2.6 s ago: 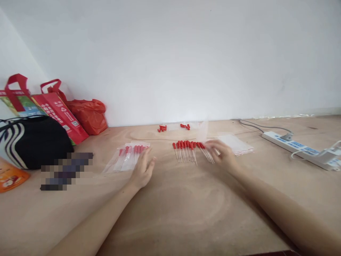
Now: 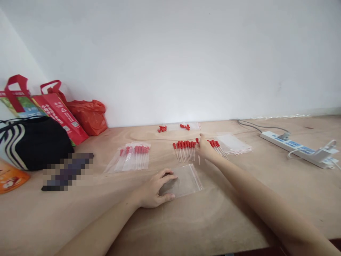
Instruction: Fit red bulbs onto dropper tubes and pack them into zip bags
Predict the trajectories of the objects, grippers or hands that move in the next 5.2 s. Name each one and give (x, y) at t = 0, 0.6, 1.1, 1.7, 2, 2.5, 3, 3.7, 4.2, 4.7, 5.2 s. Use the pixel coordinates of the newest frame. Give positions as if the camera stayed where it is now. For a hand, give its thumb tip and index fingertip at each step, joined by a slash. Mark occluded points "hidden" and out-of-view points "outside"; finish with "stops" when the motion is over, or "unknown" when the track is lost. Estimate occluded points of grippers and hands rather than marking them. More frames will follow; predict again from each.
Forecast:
dropper with red bulb: hidden (195, 168) (182, 184) stops
dropper with red bulb: hidden hidden hidden (216, 151) (214, 156) (189, 172) (180, 180) stops
dropper with red bulb: hidden hidden hidden hidden hidden hidden hidden (208, 148) (208, 160) (185, 175) (179, 178)
left hand: (173, 197)/(179, 179) (174, 196)/(178, 173) (174, 196)/(179, 175) (174, 198)/(177, 182) (174, 197)/(179, 178) (174, 197)/(178, 172) (175, 197)/(177, 180) (174, 197)/(173, 186) (175, 198)/(174, 185) (175, 197)/(177, 179) (175, 198)/(179, 180)

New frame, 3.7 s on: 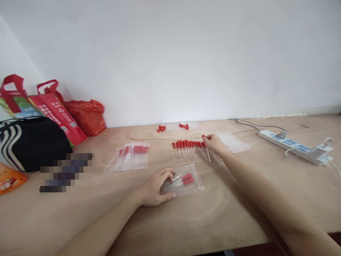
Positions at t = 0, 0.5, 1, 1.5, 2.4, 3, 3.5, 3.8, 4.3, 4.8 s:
dropper with red bulb: (207, 147) (207, 159) (184, 174) (179, 177) (180, 178) (180, 177) (182, 180) stops
dropper with red bulb: hidden hidden hidden (218, 149) (209, 158) (202, 161) (193, 168) (184, 175) (179, 177) (180, 178)
left hand: (174, 196)/(172, 185) (175, 196)/(173, 185) (175, 195)/(177, 178) (175, 196)/(178, 179) (175, 196)/(181, 179) (176, 196)/(180, 175) (176, 195)/(180, 174) (176, 196)/(180, 175) (175, 196)/(180, 176) (174, 197)/(175, 183)
right hand: (204, 139)/(204, 141) (209, 153)/(213, 153) (191, 169)/(193, 169) (211, 142)/(214, 143) (211, 148)/(215, 145) (204, 156)/(209, 155) (198, 164)/(202, 164) (193, 171)/(191, 173) (214, 143)/(216, 141) (213, 138)/(214, 141)

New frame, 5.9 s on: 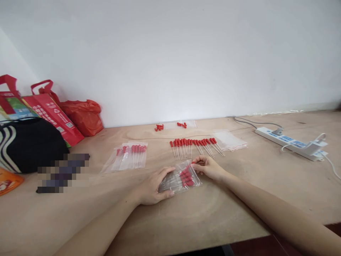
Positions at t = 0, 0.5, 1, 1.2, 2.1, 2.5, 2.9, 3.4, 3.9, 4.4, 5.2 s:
clear zip bag: (179, 178) (180, 178) (180, 178) (179, 178) (147, 154) (146, 151) stops
clear zip bag: (230, 139) (230, 139) (230, 139) (230, 139) (230, 139) (230, 139) (229, 137) (231, 135) (178, 188) (179, 182) (177, 179)
dropper with red bulb: (186, 169) (179, 171) (177, 172) (176, 172) hidden hidden hidden hidden hidden hidden hidden
left hand: (172, 194)/(176, 171) (173, 192)/(176, 170) (173, 193)/(177, 171) (174, 193)/(177, 171) (148, 150)/(142, 142) (147, 148)/(144, 141) (157, 162)/(156, 158) (157, 161)/(156, 156) (170, 179)/(176, 166) (180, 198)/(185, 175) (173, 192)/(176, 168)
right hand: (190, 166)/(193, 165) (186, 164)/(186, 167) (186, 163)/(185, 170) (188, 164)/(189, 164) (200, 152)/(198, 152) (219, 143)/(218, 143) (223, 144)/(227, 145) (232, 132)/(231, 134) (185, 183)/(184, 179) (197, 183)/(192, 178) (202, 198)/(190, 188)

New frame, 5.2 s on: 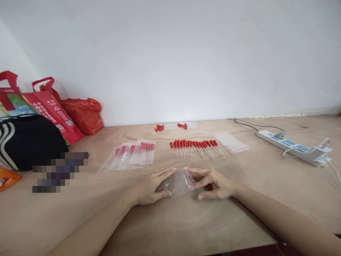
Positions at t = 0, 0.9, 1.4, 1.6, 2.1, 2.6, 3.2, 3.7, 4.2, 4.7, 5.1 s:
dropper with red bulb: (219, 148) (219, 148) (214, 148) (208, 158) (188, 174) (181, 183) stops
dropper with red bulb: hidden hidden hidden hidden (217, 148) (217, 148) (219, 145) (207, 159) (181, 177) stops
left hand: (171, 195)/(176, 170) (172, 202)/(178, 176) (170, 194)/(178, 178) (170, 194)/(178, 177) (172, 194)/(178, 173) (173, 193)/(177, 176) (172, 194)/(169, 186) (172, 194)/(177, 174) (173, 194)/(177, 172) (172, 194)/(173, 183) (172, 194)/(178, 177)
right hand: (201, 202)/(189, 191) (214, 145)/(216, 144) (213, 144)/(218, 134) (209, 152)/(214, 144) (195, 169)/(195, 166) (200, 161)/(200, 164) (213, 141)/(215, 140) (208, 154)/(214, 152) (192, 174)/(191, 177) (210, 148)/(212, 143) (209, 147)/(216, 139)

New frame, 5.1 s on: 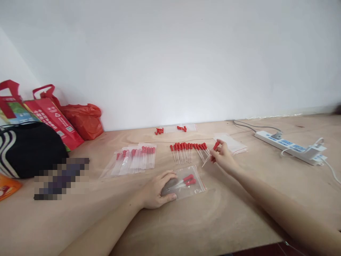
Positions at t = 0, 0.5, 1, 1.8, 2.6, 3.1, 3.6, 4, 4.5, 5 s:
dropper with red bulb: (210, 154) (192, 172) (181, 178) stops
dropper with red bulb: hidden (209, 151) (209, 151) (210, 148) (202, 165) (183, 175) (180, 177) stops
dropper with red bulb: hidden hidden hidden hidden (206, 152) (206, 152) (206, 152) (207, 153) (208, 156) (206, 166)
right hand: (210, 149)/(216, 141) (198, 164)/(201, 164) (202, 157)/(203, 160) (205, 142)/(206, 141) (206, 157)/(208, 157) (192, 171)/(191, 172) (206, 150)/(209, 148) (206, 153)/(206, 151) (208, 151)/(210, 143) (205, 164)/(210, 158)

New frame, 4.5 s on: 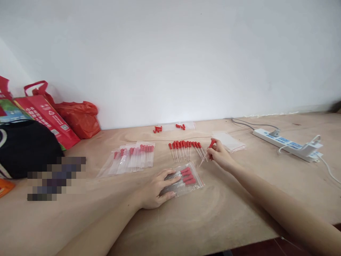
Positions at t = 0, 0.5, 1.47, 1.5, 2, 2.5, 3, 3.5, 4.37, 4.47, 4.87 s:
clear zip bag: (182, 180) (183, 180) (183, 180) (183, 180) (182, 181) (182, 181) (177, 184) (153, 159) (153, 155) stops
clear zip bag: (229, 141) (229, 141) (229, 141) (229, 141) (229, 141) (229, 141) (229, 141) (229, 141) (224, 140) (220, 137) (177, 190)
dropper with red bulb: (207, 154) (205, 164) (192, 171) (192, 171) (184, 178) (182, 178) hidden hidden hidden hidden hidden
left hand: (173, 195)/(182, 179) (174, 194)/(182, 178) (173, 194)/(181, 175) (173, 194)/(180, 175) (173, 194)/(181, 175) (174, 194)/(181, 175) (173, 184)/(173, 166) (153, 155)/(145, 148) (161, 166)/(159, 158) (160, 165)/(158, 157) (168, 181)/(172, 168)
right hand: (207, 149)/(209, 141) (204, 162)/(208, 156) (199, 164)/(199, 162) (198, 165)/(198, 163) (192, 172)/(193, 172) (192, 173)/(194, 162) (186, 174)/(185, 173) (212, 142)/(211, 141) (223, 136)/(223, 139) (214, 142)/(213, 144) (184, 185)/(185, 185)

